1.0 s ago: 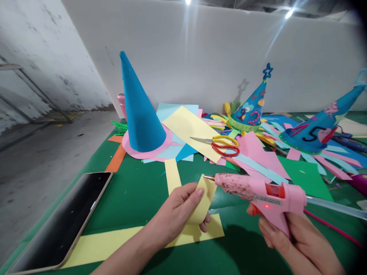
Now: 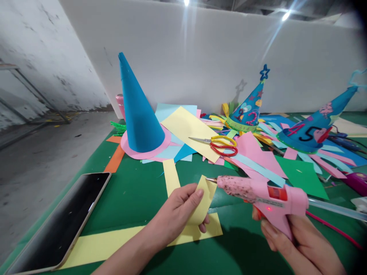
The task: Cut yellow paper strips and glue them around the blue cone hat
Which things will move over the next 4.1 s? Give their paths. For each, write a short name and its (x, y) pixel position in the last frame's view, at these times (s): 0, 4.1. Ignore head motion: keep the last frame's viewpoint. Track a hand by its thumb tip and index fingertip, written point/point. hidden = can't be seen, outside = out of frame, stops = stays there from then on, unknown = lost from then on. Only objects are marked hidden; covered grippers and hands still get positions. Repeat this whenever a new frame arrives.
pink hot glue gun: (268, 198) (299, 198)
right hand: (265, 232)/(257, 213) (294, 226)/(297, 235)

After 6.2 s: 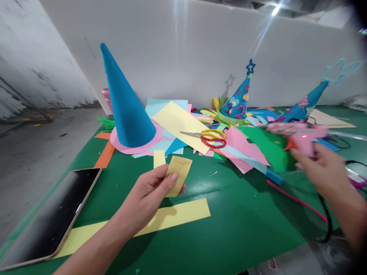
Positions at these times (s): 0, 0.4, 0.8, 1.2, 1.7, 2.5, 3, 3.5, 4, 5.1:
pink hot glue gun: (298, 134) (263, 148) (258, 159) stops
yellow paper strip: (175, 180) (171, 184) (169, 182) (191, 154) (224, 191) (268, 191) (270, 191) (271, 190) (267, 196) (267, 195)
left hand: (179, 175)/(184, 176) (176, 179)/(179, 186) (170, 179)/(176, 183) (193, 164)/(207, 165) (203, 208)/(237, 204) (191, 227)/(199, 216) (188, 229)/(199, 215) (188, 228)/(197, 217) (192, 236)/(199, 218) (193, 239)/(210, 213)
right hand: (280, 154)/(285, 153) (262, 161)/(265, 160) (263, 169)/(265, 161) (256, 177)/(248, 171) unknown

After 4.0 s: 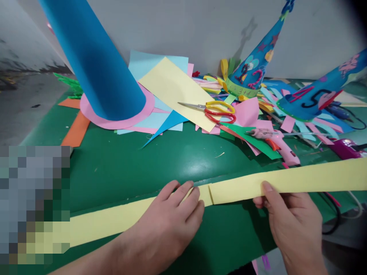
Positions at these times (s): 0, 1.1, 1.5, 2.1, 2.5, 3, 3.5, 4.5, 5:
yellow paper strip: (282, 181) (282, 181) (282, 181) (280, 177) (274, 183) stops
left hand: (193, 225)/(202, 207) (196, 230)/(216, 201) (204, 220)/(214, 202) (207, 218)/(214, 202) (206, 218)/(214, 201) (205, 219)/(212, 204) (205, 218)/(211, 202) (198, 232)/(198, 212) (197, 233)/(199, 214)
right hand: (264, 182)/(266, 184) (258, 183)/(259, 188) (258, 182)/(258, 189) (257, 182)/(258, 185) (263, 199)/(260, 202) (227, 212)/(207, 191) (229, 201)/(218, 174) (216, 220)/(206, 202) (221, 226)/(207, 207)

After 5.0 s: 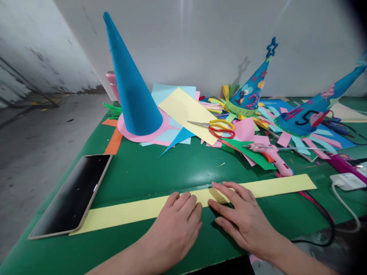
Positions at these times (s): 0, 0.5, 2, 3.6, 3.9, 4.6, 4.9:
left hand: (201, 221)/(203, 209) (231, 250)/(224, 215) (224, 241)/(220, 215) (188, 119)/(216, 113) (229, 151)/(230, 124) (221, 234)/(213, 205) (220, 232)/(212, 205)
right hand: (221, 220)/(210, 204) (198, 169)/(190, 156) (211, 183)/(206, 163) (219, 116)/(221, 99) (237, 107)/(217, 107) (218, 175)/(219, 158) (215, 180)/(215, 160)

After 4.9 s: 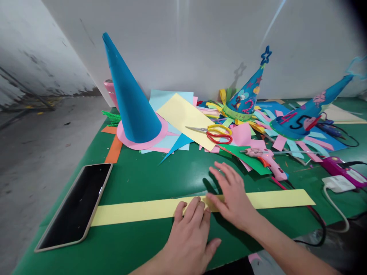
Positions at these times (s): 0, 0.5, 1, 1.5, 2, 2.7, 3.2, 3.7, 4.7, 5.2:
yellow paper strip: (263, 200) (263, 200) (263, 200) (263, 200) (263, 200) (263, 200) (263, 200) (263, 200) (263, 200) (275, 193)
yellow paper strip: (147, 210) (147, 210) (147, 210) (147, 210) (147, 210) (147, 210) (147, 210) (147, 210) (147, 210) (138, 226)
left hand: (219, 239)/(212, 212) (220, 238)/(212, 212) (221, 242)/(213, 214) (189, 255)/(194, 235) (172, 237)/(180, 231) (160, 231)/(165, 219) (163, 229)/(170, 223) (164, 227)/(170, 218) (192, 216)/(194, 204) (208, 206)/(203, 214)
right hand: (214, 187)/(213, 167) (209, 192)/(205, 180) (207, 169)/(205, 155) (188, 179)/(182, 166) (177, 194)/(177, 171) (176, 194)/(178, 166) (175, 200)/(176, 169) (171, 208)/(170, 174) (203, 218)/(208, 206) (219, 202)/(226, 210)

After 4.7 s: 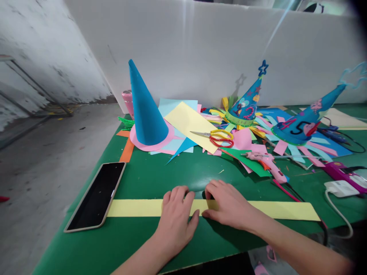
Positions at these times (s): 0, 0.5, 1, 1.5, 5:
yellow paper strip: (261, 209) (267, 187) (252, 178) (231, 160) (264, 228)
yellow paper strip: (146, 208) (150, 210) (184, 188) (168, 175) (208, 264)
left hand: (194, 209)/(197, 199) (209, 200)/(205, 206) (179, 188)/(162, 196) (153, 168)/(151, 176) outside/(181, 245)
right hand: (205, 212)/(209, 201) (219, 197)/(225, 205) unknown

